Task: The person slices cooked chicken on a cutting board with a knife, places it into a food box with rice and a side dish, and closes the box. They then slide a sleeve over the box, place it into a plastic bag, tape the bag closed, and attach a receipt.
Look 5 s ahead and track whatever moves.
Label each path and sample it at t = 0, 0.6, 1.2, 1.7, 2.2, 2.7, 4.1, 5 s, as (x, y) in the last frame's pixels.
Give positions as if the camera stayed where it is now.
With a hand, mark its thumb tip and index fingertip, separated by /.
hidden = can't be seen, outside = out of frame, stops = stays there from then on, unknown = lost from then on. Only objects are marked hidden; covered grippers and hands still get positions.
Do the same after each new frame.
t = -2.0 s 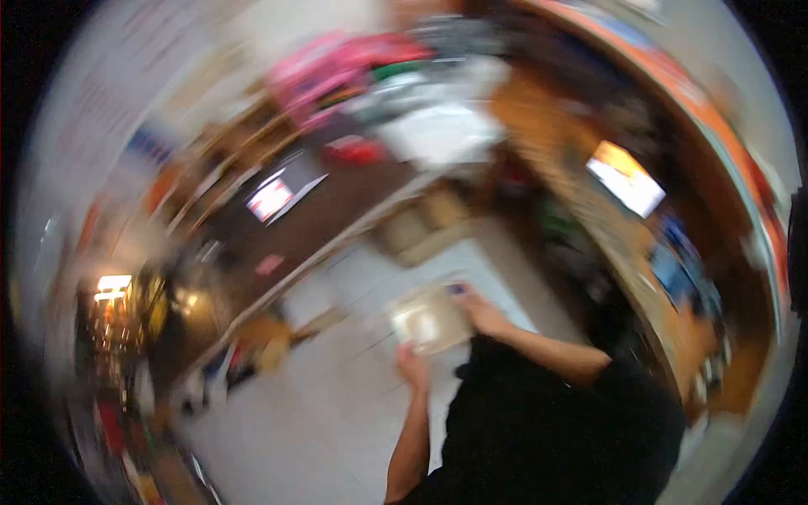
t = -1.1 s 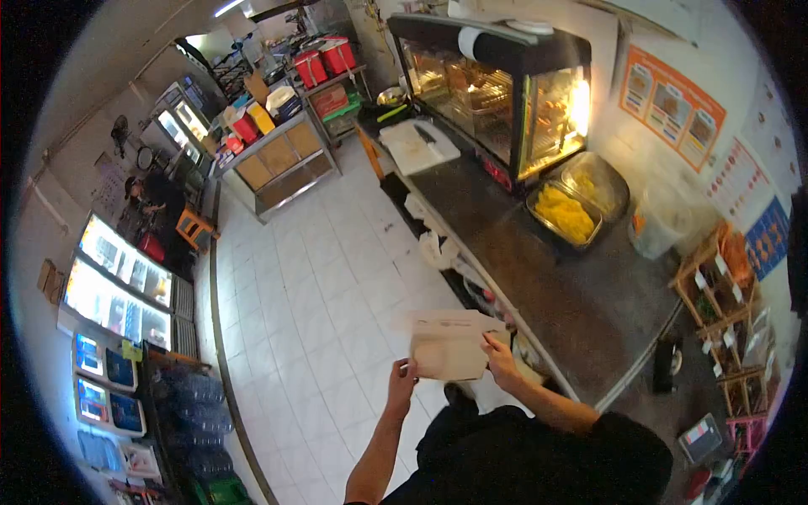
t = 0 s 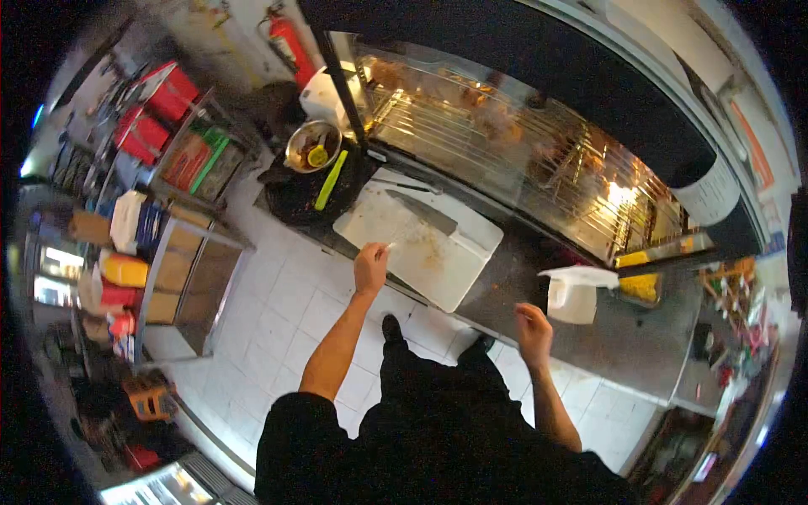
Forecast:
fried chicken piece: hidden hidden hidden hidden hidden hidden (559, 270) (425, 278)
left hand: (384, 252)/(384, 248) (457, 296)/(461, 288) (531, 327)/(531, 324) (526, 335)/(529, 320) (384, 378)/(375, 367) (379, 401)/(368, 390) (352, 345)/(344, 332) (357, 311)/(352, 296)
right hand: (522, 318)/(522, 309) (448, 289)/(455, 268) (568, 304)/(553, 288) (637, 257)/(630, 226) (618, 150)/(615, 134) (616, 150)/(616, 133) (567, 280)/(579, 272) (427, 283)/(444, 276)

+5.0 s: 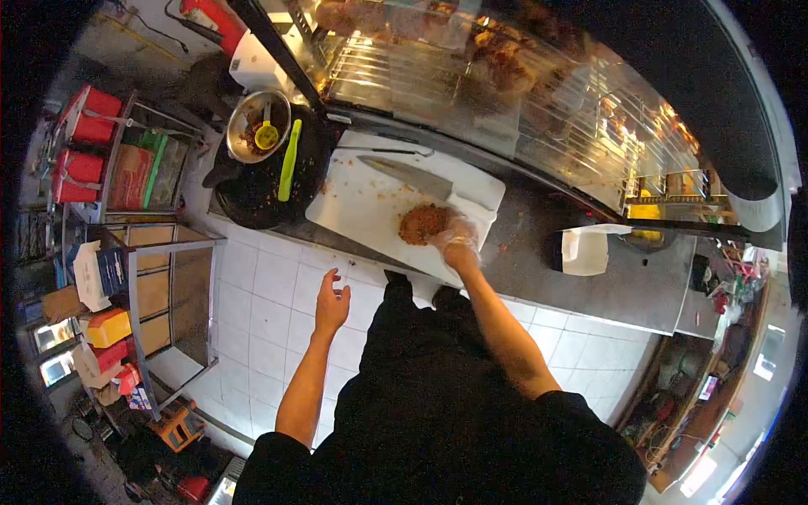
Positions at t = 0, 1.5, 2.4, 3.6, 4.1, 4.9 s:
fried chicken piece: hidden hidden (669, 208) (444, 223) (441, 225) (436, 227)
white-handled kitchen knife: (423, 182) (423, 182) (423, 182) (443, 209) (439, 216) (423, 221)
left hand: (346, 288)/(335, 270) (365, 329)/(352, 316) (357, 326)/(342, 314) (424, 215)/(435, 185) (424, 213)/(434, 188) (410, 218)/(428, 194)
right hand: (428, 233)/(447, 218) (688, 95)/(703, 80) (668, 208)/(667, 196) (471, 248)/(475, 244) (458, 256)/(460, 254) (426, 267)/(431, 264)

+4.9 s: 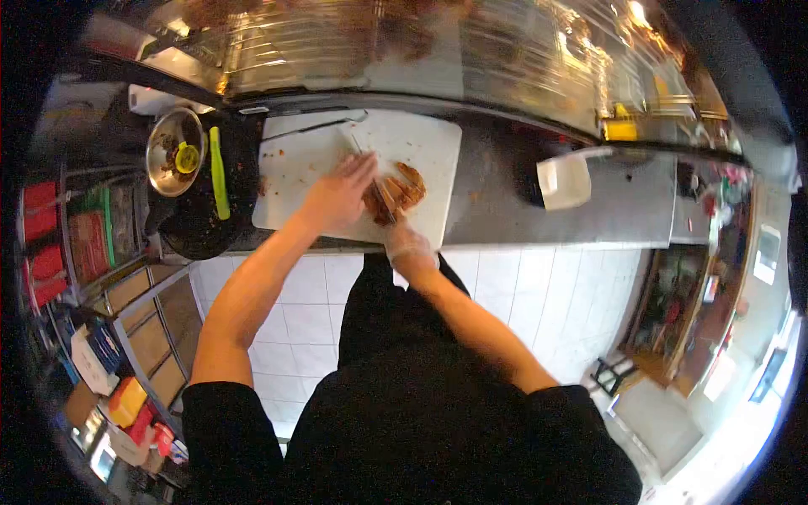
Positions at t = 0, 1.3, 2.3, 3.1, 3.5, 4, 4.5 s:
fried chicken piece: (394, 193) (372, 193) (565, 178) stops
white-handled kitchen knife: (379, 189) (391, 143) stops
printed paper receipt: (768, 148) (768, 148) (768, 148) (768, 148) (768, 148) (765, 230) (653, 200)
left hand: (361, 195)/(373, 163) (313, 293)/(292, 260) (438, 298)/(423, 250) (403, 164)/(358, 161) (618, 191)/(606, 133) (672, 158)/(667, 124) (636, 181)/(620, 162)
right hand: (395, 240)/(399, 234) (360, 205)/(369, 179) (557, 194)/(572, 201) (635, 101)/(636, 92) (728, 206)/(737, 198) (751, 231)/(750, 224) (654, 191)/(656, 193)

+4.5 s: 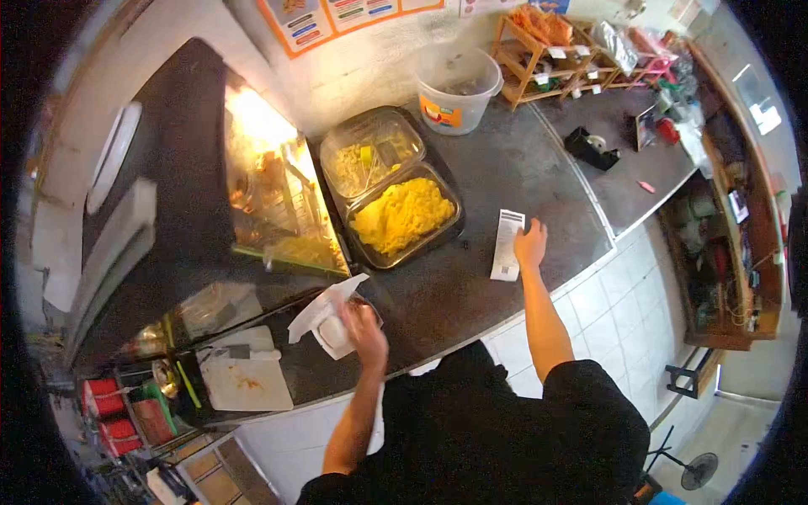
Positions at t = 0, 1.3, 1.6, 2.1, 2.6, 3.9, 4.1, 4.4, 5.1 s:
white paper food box: (335, 323) (357, 315) stops
black mesh food cover: (388, 187) (341, 75) (341, 73) (351, 88) (355, 107) stops
green serving spoon: (367, 157) (362, 150) (349, 138) (369, 223) (374, 246) (377, 266) (375, 278) (368, 308) (379, 321)
scrambled egg portion: hidden hidden hidden hidden hidden hidden (369, 271) (366, 307) (379, 321)
left hand: (358, 303)/(334, 297) (292, 101)/(296, 101) (305, 87)/(301, 83) (345, 117)/(317, 74) (358, 352)/(340, 347) (358, 349)/(360, 345) (362, 350)/(364, 346) (358, 350)/(356, 347) (377, 330)/(383, 324)
right hand: (515, 226)/(524, 223) (363, 165)/(368, 163) (357, 146)/(367, 149) (395, 230)/(393, 229) (390, 248)/(392, 247) (403, 254)/(401, 257) (400, 276)/(397, 280) (394, 306)/(395, 305) (411, 314)/(404, 315)

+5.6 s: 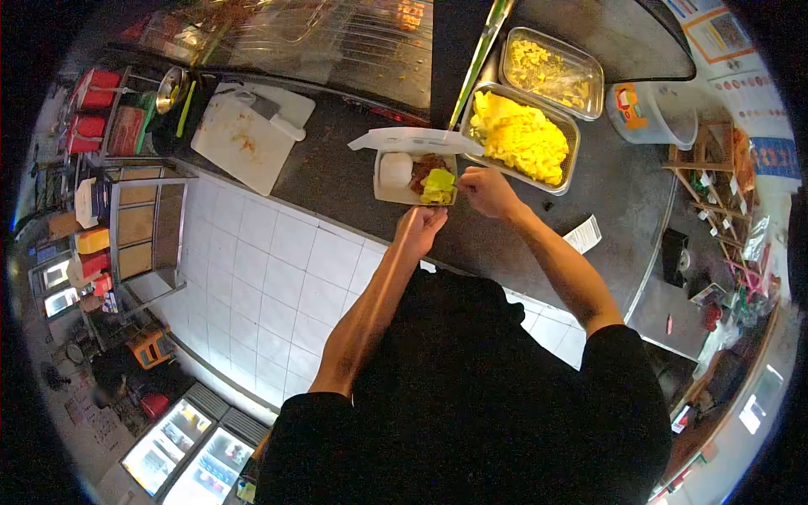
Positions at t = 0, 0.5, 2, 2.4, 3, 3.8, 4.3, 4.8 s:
white paper food box: (415, 172) (415, 168) (426, 197) (415, 213) (418, 214) (487, 243) (501, 242) hidden
black mesh food cover: (609, 35) (609, 35) (609, 35) (601, 37) (541, 106) stops
green serving spoon: (441, 184) (439, 191) (485, 138) stops
scrambled egg portion: (437, 191) (429, 193) (665, 282) stops
left hand: (429, 209)/(433, 207) (427, 211)/(427, 210) (382, 196)/(382, 196) (370, 215)/(367, 203) (375, 222)/(378, 197) (450, 255)/(442, 236) (463, 263)/(462, 249) unknown
right hand: (466, 190)/(463, 189) (468, 189)/(467, 190) (605, 162)/(621, 156) (652, 27)/(662, 4) (539, 202)/(541, 182) (631, 107)/(630, 107) (634, 114)/(635, 112) unknown

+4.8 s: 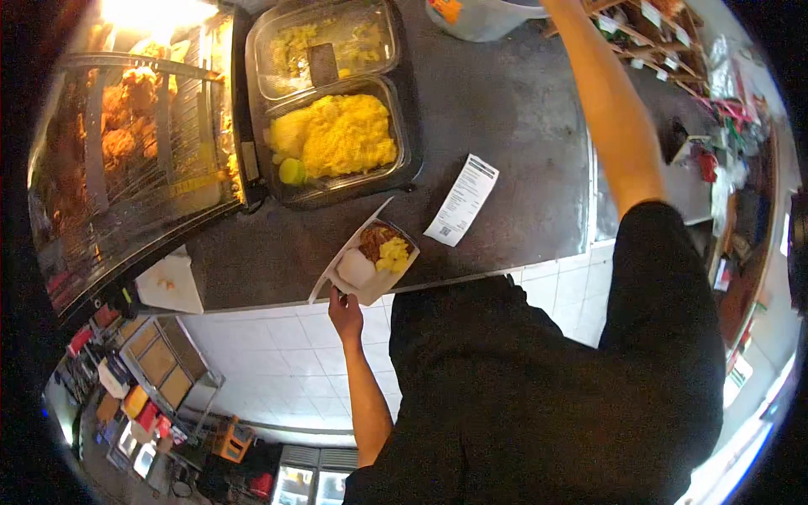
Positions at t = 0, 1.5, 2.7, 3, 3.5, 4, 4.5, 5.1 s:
white paper food box: hidden (522, 197) (550, 182) stops
printed paper receipt: (462, 201) (462, 201) (462, 201) (450, 211) (572, 230) (572, 230) (470, 216) (460, 219)
small sauce packet: hidden hidden (623, 158) (621, 168) (617, 187) (612, 206) (650, 159) (553, 211)
small pink marker: (657, 206) (657, 206) (657, 206) (657, 206) (642, 197) (643, 192) (663, 125) (467, 225)

